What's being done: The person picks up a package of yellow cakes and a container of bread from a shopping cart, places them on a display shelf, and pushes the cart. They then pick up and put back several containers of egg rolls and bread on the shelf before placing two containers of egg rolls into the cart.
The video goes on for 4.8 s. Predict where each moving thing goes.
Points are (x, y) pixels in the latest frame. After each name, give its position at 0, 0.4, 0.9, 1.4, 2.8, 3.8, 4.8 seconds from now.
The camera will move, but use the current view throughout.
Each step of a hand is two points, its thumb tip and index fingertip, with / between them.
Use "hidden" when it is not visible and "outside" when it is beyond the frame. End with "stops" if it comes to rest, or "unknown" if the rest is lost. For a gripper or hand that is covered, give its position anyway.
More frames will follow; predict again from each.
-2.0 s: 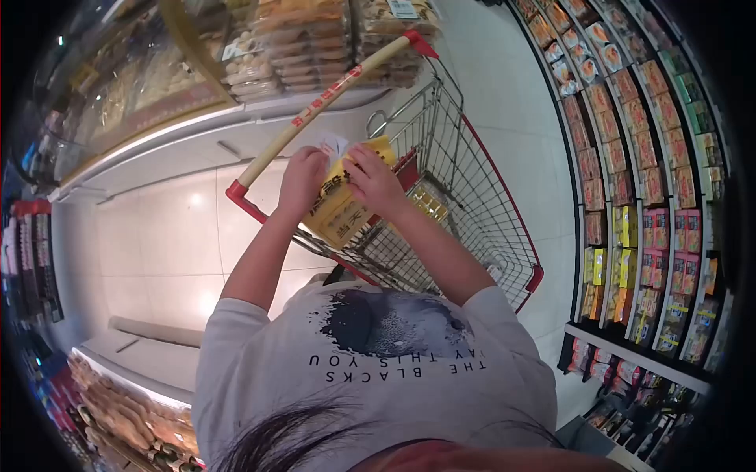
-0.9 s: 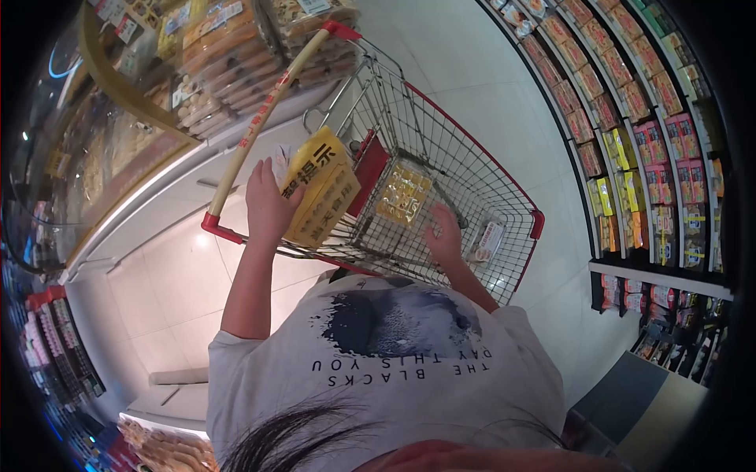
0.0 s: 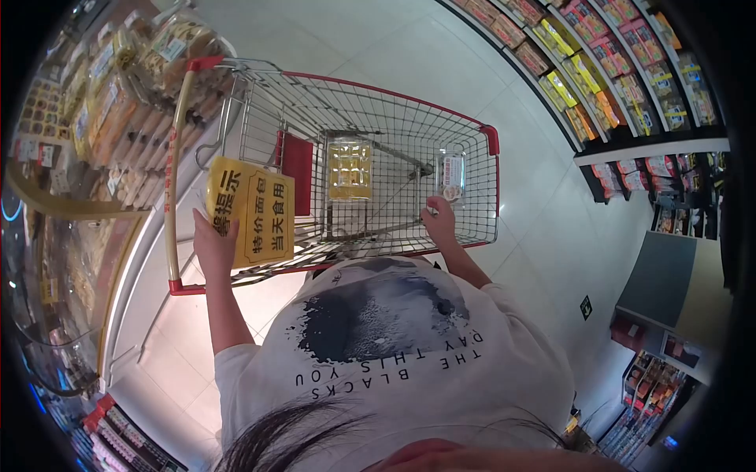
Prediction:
wire shopping cart with red trim: (354, 177) (369, 175) (382, 173) (390, 174) (450, 203) stops
clear package of yellow cakes: (350, 168) (350, 168) (349, 171) (356, 170) (512, 283) (484, 393) outside
clear bread container with white label: (451, 173) (451, 173) (451, 173) (451, 173) (457, 181) (474, 211) (476, 461)
left hand: (234, 223)/(197, 212) (349, 207)/(335, 178) (345, 194)/(328, 199) (352, 199)/(339, 202) (455, 195)/(451, 200) (476, 228)/(477, 219) (445, 467)/(462, 448)
right hand: (423, 210)/(429, 199) (436, 211)/(443, 202) (471, 234)/(472, 230) (479, 232)/(477, 229) (526, 304)/(522, 290) (479, 418)/(491, 404) outside

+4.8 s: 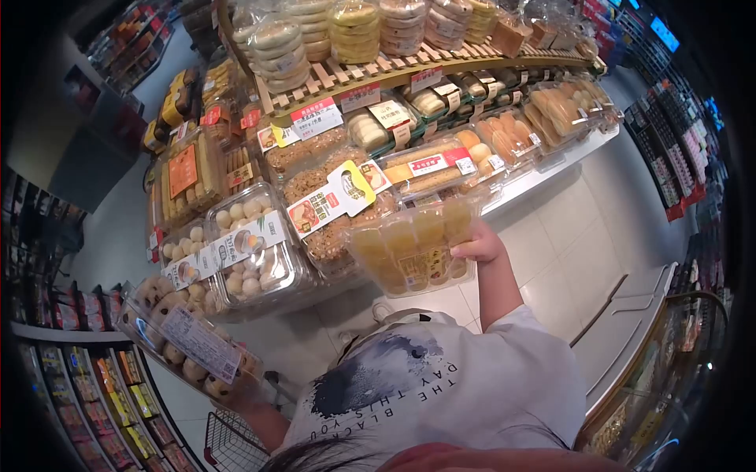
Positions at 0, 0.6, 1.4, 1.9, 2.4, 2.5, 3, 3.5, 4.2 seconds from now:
clear package of yellow cakes: (413, 245) (549, 288) (571, 257) (552, 169) (521, 132) (516, 128) (508, 131) (508, 131) hidden
clear bread container with white label: (191, 342) (319, 236) (456, 162) (501, 140) (491, 134) (488, 128) (477, 133) (477, 133) hidden
left hand: (224, 377)/(215, 348) (283, 295)/(289, 259) (459, 174)/(453, 173) (502, 155)/(496, 157) (501, 145)/(491, 155) (500, 139)/(489, 149) (510, 164)/(498, 173) (535, 301)/(520, 309) (521, 418)/(512, 422)
right hand: (454, 250)/(437, 224) (571, 309)/(568, 293) (588, 263)/(581, 252) (576, 177)/(565, 169) (539, 132)/(531, 129) (535, 127)/(526, 124) (532, 137)/(533, 145) (520, 181)/(519, 188) (457, 384)/(457, 384)

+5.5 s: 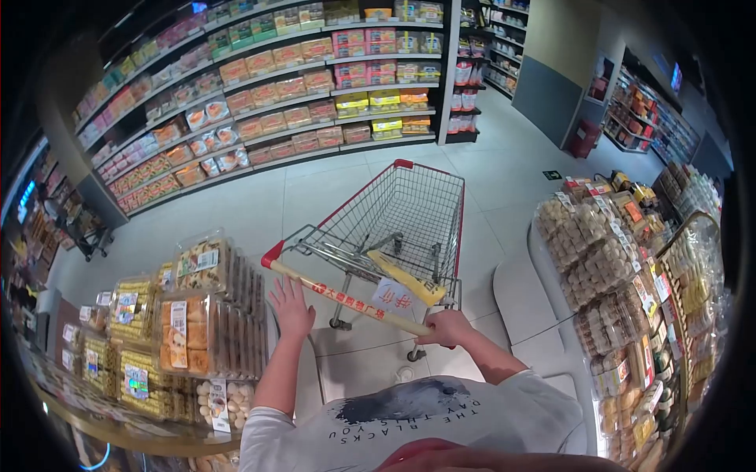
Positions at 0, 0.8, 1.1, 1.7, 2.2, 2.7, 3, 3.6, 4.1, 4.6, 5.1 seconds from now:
wire shopping cart with red trim: (390, 236) (412, 209) (424, 195) (450, 179) (467, 170) (488, 164) (498, 161) (511, 163) (508, 162) (499, 156) (484, 153)
yellow sign with black characters: (408, 278) (432, 227) (432, 198) (448, 162) (466, 147) (480, 130) (490, 124) (505, 125) (494, 117) (472, 109) (441, 102)
left hand: (311, 309)/(297, 279) (341, 227)/(345, 219) (351, 193)/(353, 189) (384, 146)/(388, 143) (410, 125)/(414, 122) (433, 112)/(437, 109) (448, 105)/(451, 103) (468, 102)/(470, 100) (463, 95)/(465, 93) (448, 90)/(451, 88) (427, 82)/(429, 80)
right hand: (420, 342)/(433, 331) (448, 272)/(460, 271) (442, 238)/(453, 239) (450, 189)/(460, 193) (465, 162)/(472, 165) (474, 143)/(482, 146) (482, 136)/(490, 138) (497, 126)/(502, 130) (478, 116)/(486, 120) (450, 105)/(456, 108) (413, 96)/(420, 100)

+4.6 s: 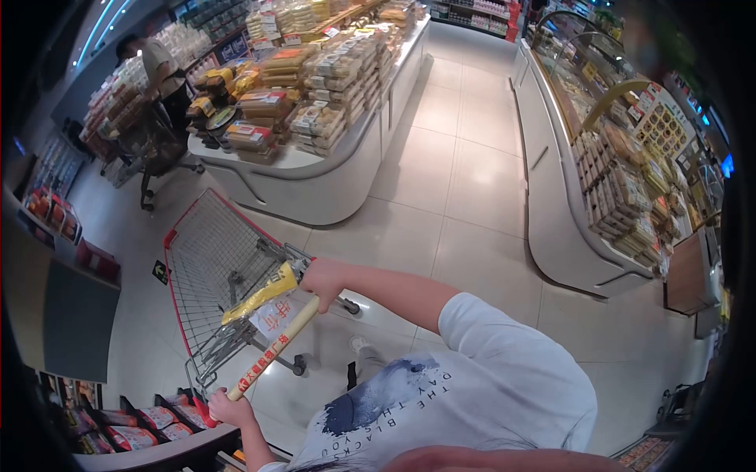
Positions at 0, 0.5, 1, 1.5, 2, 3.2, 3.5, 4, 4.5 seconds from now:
wire shopping cart with red trim: (230, 283) (268, 307) (300, 320) (361, 342) (453, 371) (542, 269) (549, 243) (559, 231) (579, 224)
yellow sign with black characters: (262, 295) (318, 336) (359, 371) (407, 408) (503, 426) (582, 315) (590, 287) (596, 271) (601, 268)
left hand: (233, 395)/(226, 392) (273, 439)/(266, 439) (288, 466)/(281, 464) outside outside (561, 376)/(567, 372) (574, 329)/(579, 324) (578, 302)/(580, 293) (697, 272)/(696, 266)
right hand: (327, 307)/(321, 292) (403, 369)/(395, 350) (453, 432)/(445, 412) outside/(497, 457) (568, 471)/(572, 456) (628, 366)/(629, 349) (639, 336)/(640, 320) (648, 312)/(652, 298) unknown

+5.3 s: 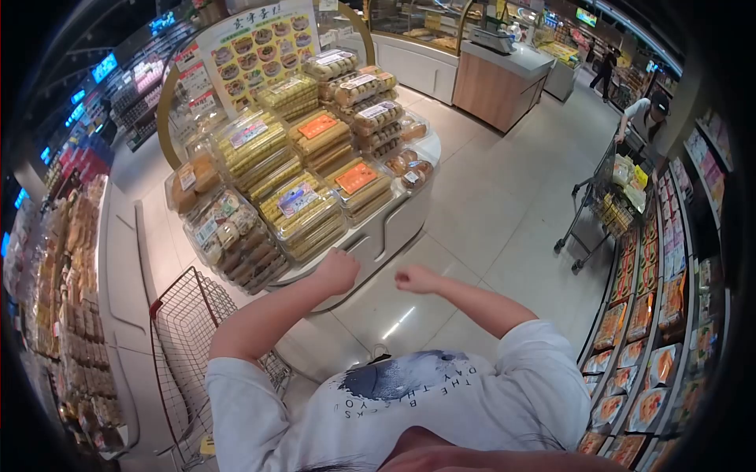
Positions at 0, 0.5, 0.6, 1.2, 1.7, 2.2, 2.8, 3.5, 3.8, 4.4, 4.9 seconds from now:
egg roll container with orange label: (318, 127) (318, 127) (318, 127) (318, 127) (315, 127) (328, 112) (361, 148) (355, 157) (357, 162) (356, 163) (362, 167)
left hand: (348, 277)/(349, 271) (334, 206)/(325, 189) (335, 207)/(317, 191) (336, 206)/(317, 189) (335, 206)/(315, 190) (335, 204)/(315, 190) (344, 174)/(342, 182) (354, 189)/(349, 193) (351, 197)/(351, 203) (349, 196)/(352, 199) (356, 197)/(364, 197)
right hand: (398, 285)/(398, 280) (490, 340)/(493, 342) (487, 311)/(490, 315) (365, 152)/(366, 158) (329, 131)/(334, 138) (353, 114)/(358, 116) (391, 158)/(390, 159) (382, 170)/(383, 170) (379, 172)/(378, 177) (388, 143)/(389, 149) (387, 157)/(382, 163)

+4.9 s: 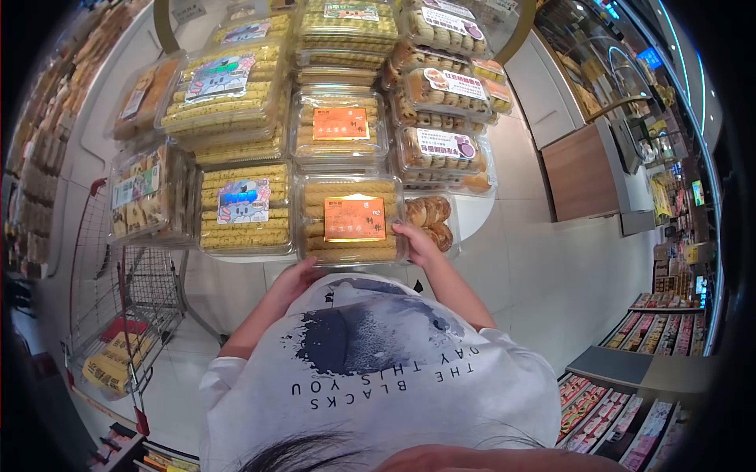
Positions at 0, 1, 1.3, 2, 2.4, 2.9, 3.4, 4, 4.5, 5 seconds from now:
egg roll container with orange label: (351, 219) (384, 251) (389, 243) (351, 220) (351, 211) (364, 221) (279, 206) (251, 210) stops
egg roll container with orange label: (332, 208) (332, 208) (332, 208) (332, 208) (332, 208) (332, 208) (332, 208) (332, 208) (345, 219) (383, 240)
left hand: (310, 259)/(322, 261) (335, 285)/(327, 264) (338, 276)/(329, 252) (316, 255)/(314, 242) (318, 245)/(304, 241) (322, 262)/(315, 262) (236, 248)/(230, 244) (204, 245)/(199, 245) (300, 261)/(296, 260) (309, 260)/(312, 263)
right hand: (395, 227)/(387, 224) (431, 255)/(422, 247) (434, 245)/(428, 235) (393, 207)/(386, 204) (391, 214)/(395, 218) (405, 228)/(404, 225) (319, 210)/(326, 201) (383, 209)/(395, 200) (391, 230)/(395, 227) (431, 261)/(424, 250)

